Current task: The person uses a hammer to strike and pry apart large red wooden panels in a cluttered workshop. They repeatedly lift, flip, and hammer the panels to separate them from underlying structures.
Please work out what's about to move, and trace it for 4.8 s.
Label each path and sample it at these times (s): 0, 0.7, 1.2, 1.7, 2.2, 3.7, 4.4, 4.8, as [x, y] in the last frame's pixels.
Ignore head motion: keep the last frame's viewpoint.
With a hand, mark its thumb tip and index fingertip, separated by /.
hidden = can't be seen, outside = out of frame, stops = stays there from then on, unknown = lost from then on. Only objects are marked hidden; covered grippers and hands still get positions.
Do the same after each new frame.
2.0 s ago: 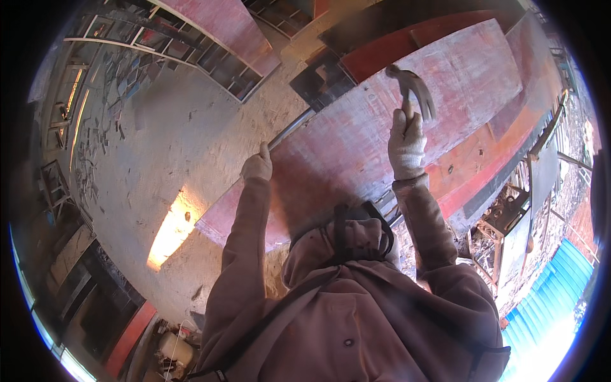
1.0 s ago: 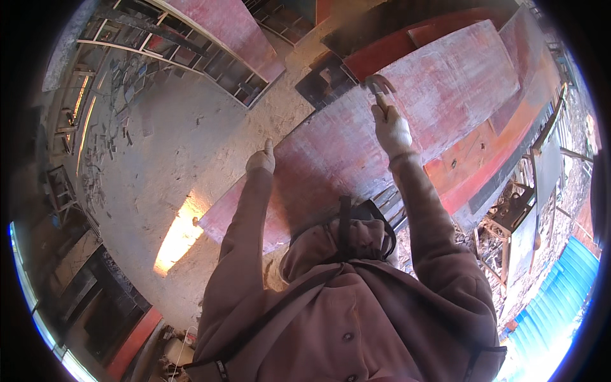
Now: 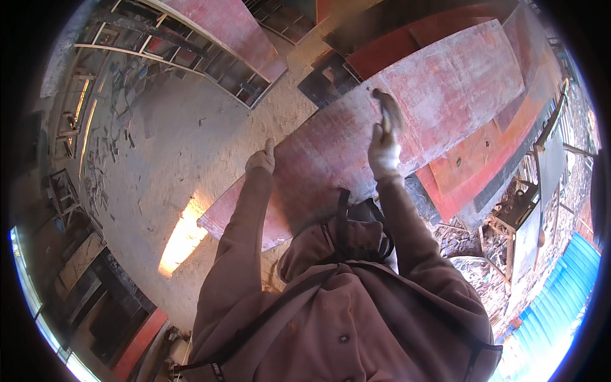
claw hammer: [387, 118] [373, 119] [382, 117] [403, 119] [508, 207] [454, 237] [456, 231] [445, 229]
faded red plywood panel: [353, 141] [343, 143] [345, 140] [355, 130] [393, 161] [331, 204] [335, 206] [337, 208]
left hand: [270, 138]/[265, 157] [266, 140]/[261, 159] [267, 135]/[262, 151] [266, 149]/[253, 159] [279, 217]/[260, 215] [327, 237]/[338, 221] stops
right hand: [376, 113]/[383, 97] [381, 108]/[358, 118] [372, 113]/[370, 115] [385, 117]/[385, 125] [497, 201]/[496, 190] [451, 230]/[454, 220] [457, 228]/[459, 219] [453, 231]/[455, 221]

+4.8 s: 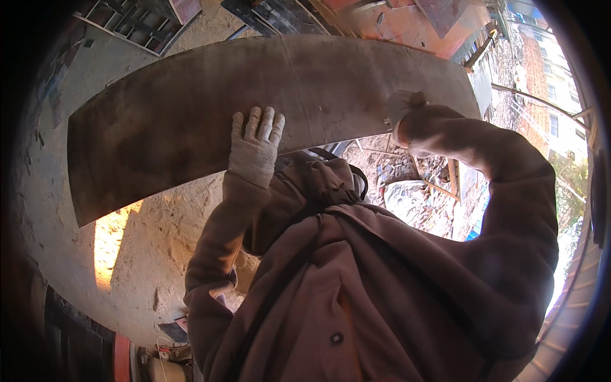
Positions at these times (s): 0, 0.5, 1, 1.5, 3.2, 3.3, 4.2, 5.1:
claw hammer: [396, 118] [416, 113] [414, 135] [415, 123] [398, 100] [381, 64] [337, 112] [312, 137]
faded red plywood panel: [277, 94] [294, 79] [317, 75] [314, 64] [321, 62] [308, 58] [382, 15] [345, 29]
left hand: [269, 140]/[279, 115] [276, 128]/[290, 104] [297, 124]/[309, 102] [274, 103]/[295, 83] [253, 99]/[274, 76] [250, 99]/[272, 76] outside outside/[213, 11]
right hand: [406, 118]/[404, 110] [415, 104]/[412, 96] [427, 131]/[428, 126] [440, 118]/[442, 118] [458, 90]/[449, 88] [445, 65]/[436, 66] [379, 70]/[354, 72] [315, 88]/[303, 97]

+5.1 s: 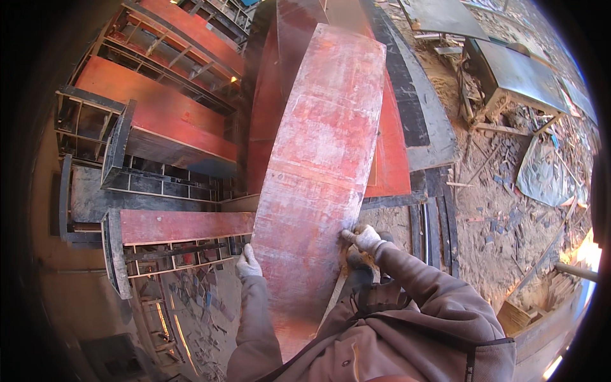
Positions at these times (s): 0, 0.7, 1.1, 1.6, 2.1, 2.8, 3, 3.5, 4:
claw hammer: [374, 260] [385, 273] [386, 269] [380, 261] [387, 196] [387, 160] [402, 159] [282, 163] [288, 171]
faded red plywood panel: [315, 177] [335, 225] [339, 213] [316, 236] [324, 242] [342, 232] [342, 233] [336, 240] [338, 239]
left hand: [248, 246]/[251, 253] [282, 311]/[285, 314] [299, 285]/[299, 285] [367, 254]/[376, 252] [352, 220]/[372, 222] [350, 214]/[372, 202] [349, 214]/[372, 202] [352, 218]/[378, 210] [354, 216]/[370, 203]
right hand: [342, 233]/[348, 239] [367, 241]/[371, 248] [367, 244]/[368, 243] [399, 217]/[391, 217] [392, 208]/[402, 202] [387, 171]/[400, 166] [395, 169]/[404, 167] [281, 167]/[300, 175] [287, 180]/[304, 187]

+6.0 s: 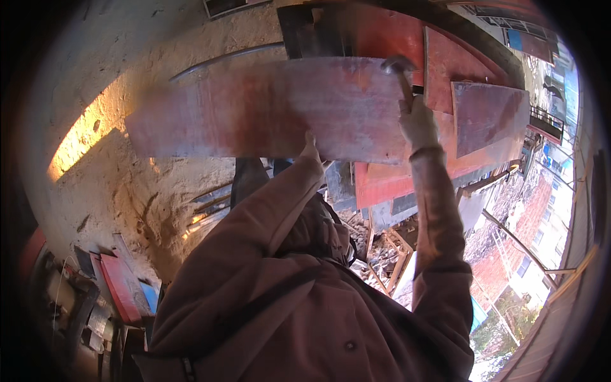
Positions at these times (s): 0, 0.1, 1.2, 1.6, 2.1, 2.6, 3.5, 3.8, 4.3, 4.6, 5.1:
claw hammer: [405, 88] [405, 88] [427, 175] [400, 167] [408, 160] [397, 176] [395, 84] [393, 72] [403, 73] [454, 104] [326, 95]
faded red plywood panel: [272, 110] [272, 110] [281, 105] [277, 100] [268, 101] [265, 105] [254, 112] [252, 110] [249, 119] [255, 108] [182, 49]
left hand: [309, 132]/[318, 138] [308, 132]/[316, 139] [306, 126]/[316, 127] [306, 128]/[318, 127] [311, 122]/[322, 123] [312, 121]/[322, 119] [308, 149]/[316, 149] [301, 150]/[316, 150] [310, 153]/[320, 161] [285, 141]/[300, 138] [132, 74]/[159, 110]
right hand: [402, 99]/[415, 102] [398, 98]/[413, 101] [418, 188]/[411, 191] [397, 183]/[402, 181] [398, 175]/[403, 180] [394, 190]/[403, 193] [391, 88]/[405, 90] [391, 80]/[406, 85] [405, 87]/[404, 76] [447, 114]/[441, 125] [335, 117]/[342, 116]

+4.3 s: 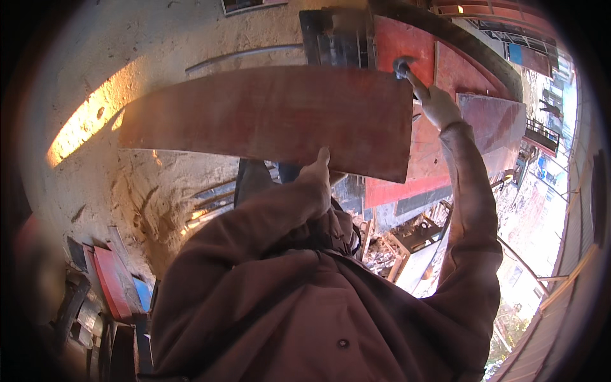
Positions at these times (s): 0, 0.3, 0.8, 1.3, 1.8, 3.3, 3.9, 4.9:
claw hammer: [414, 82] [460, 113] [356, 96] [359, 6] [263, 4] outside hidden outside
faded red plywood panel: [267, 115] [289, 102] [245, 31] outside outside hidden [48, 96] [68, 182]
left hand: [326, 151]/[333, 160] [308, 136]/[320, 135] [180, 46]/[212, 84] [136, 29]/[157, 67] [103, 52]/[118, 75] unknown
right hand: [416, 95]/[415, 85] [454, 122]/[447, 131] [363, 116]/[365, 117] [378, 37]/[386, 35] [271, 23]/[283, 18] outside unknown

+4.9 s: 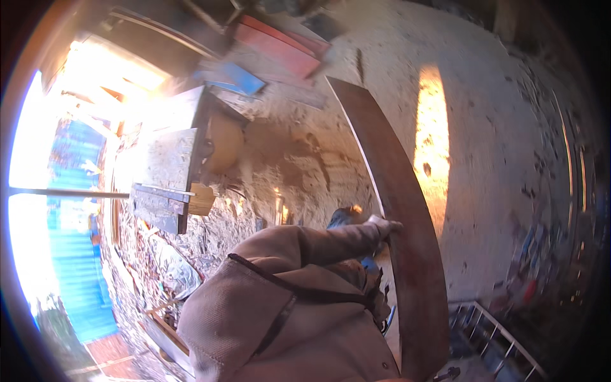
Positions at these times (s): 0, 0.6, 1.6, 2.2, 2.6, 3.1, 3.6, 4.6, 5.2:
claw hammer: [447, 375] [365, 120] hidden hidden hidden [260, 327] outside outside [311, 351]
faded red plywood panel: [406, 210] [277, 17] hidden hidden hidden hidden hidden hidden hidden
left hand: [403, 224]/[394, 225] [289, 95]/[291, 88] outside outside outside outside outside outside outside
right hand: [467, 334]/[465, 335] [353, 124]/[354, 134] [301, 317]/[295, 314] [277, 306]/[274, 303] [275, 321]/[274, 318] [265, 326]/[265, 322] outside outside [306, 366]/[312, 367]

